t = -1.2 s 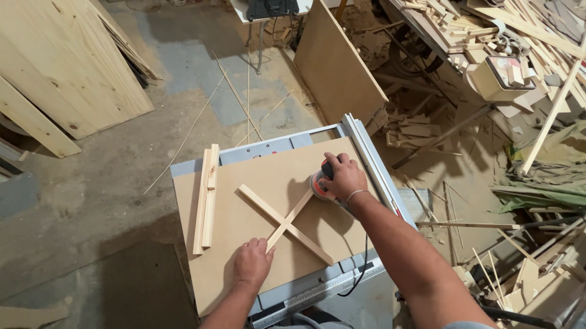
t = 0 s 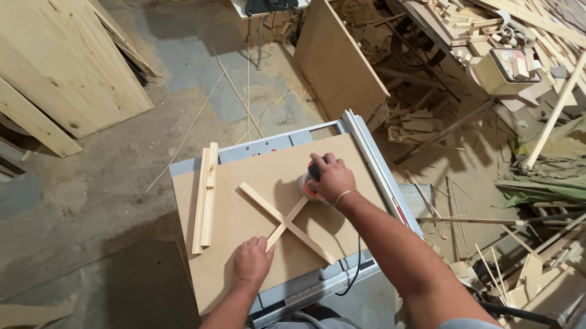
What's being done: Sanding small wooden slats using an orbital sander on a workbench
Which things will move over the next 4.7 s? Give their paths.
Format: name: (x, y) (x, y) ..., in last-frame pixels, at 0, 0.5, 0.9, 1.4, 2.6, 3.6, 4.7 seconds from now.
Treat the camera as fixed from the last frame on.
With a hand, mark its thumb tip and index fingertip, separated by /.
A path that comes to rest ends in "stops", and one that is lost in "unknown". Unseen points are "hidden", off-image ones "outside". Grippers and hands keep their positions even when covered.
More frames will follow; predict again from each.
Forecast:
orange and black orbital sander: (313, 180) (316, 181) (290, 207) (305, 189) (402, 142) (296, 221) (273, 212)
X-shaped wooden slat cross: (286, 222) (284, 222) (284, 222) (286, 222) (300, 215) (293, 223) (294, 223)
left hand: (274, 246)/(264, 247) (272, 247)/(262, 247) (269, 249)/(262, 247) (273, 248)/(262, 248) (287, 248)/(286, 246) (272, 259)/(273, 257) (281, 257)/(274, 256)
right hand: (312, 184)/(312, 157) (316, 182)/(316, 156) (283, 216)/(281, 191) (303, 195)/(303, 168) (394, 154)/(420, 110) (295, 230)/(289, 204) (271, 217)/(264, 191)

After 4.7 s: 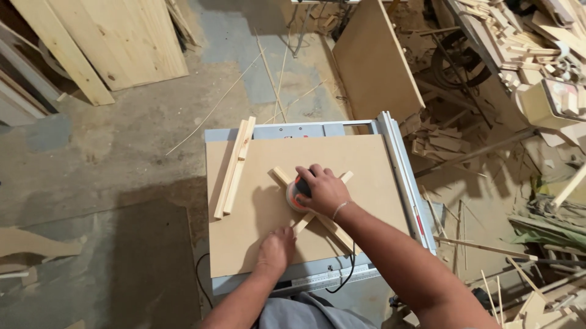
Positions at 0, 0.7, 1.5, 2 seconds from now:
orange and black orbital sander: (302, 193) (356, 240) (326, 213) (332, 190)
right hand: (300, 198)/(298, 171) (352, 247)/(356, 221) (323, 219)/(324, 192) (331, 195)/(335, 167)

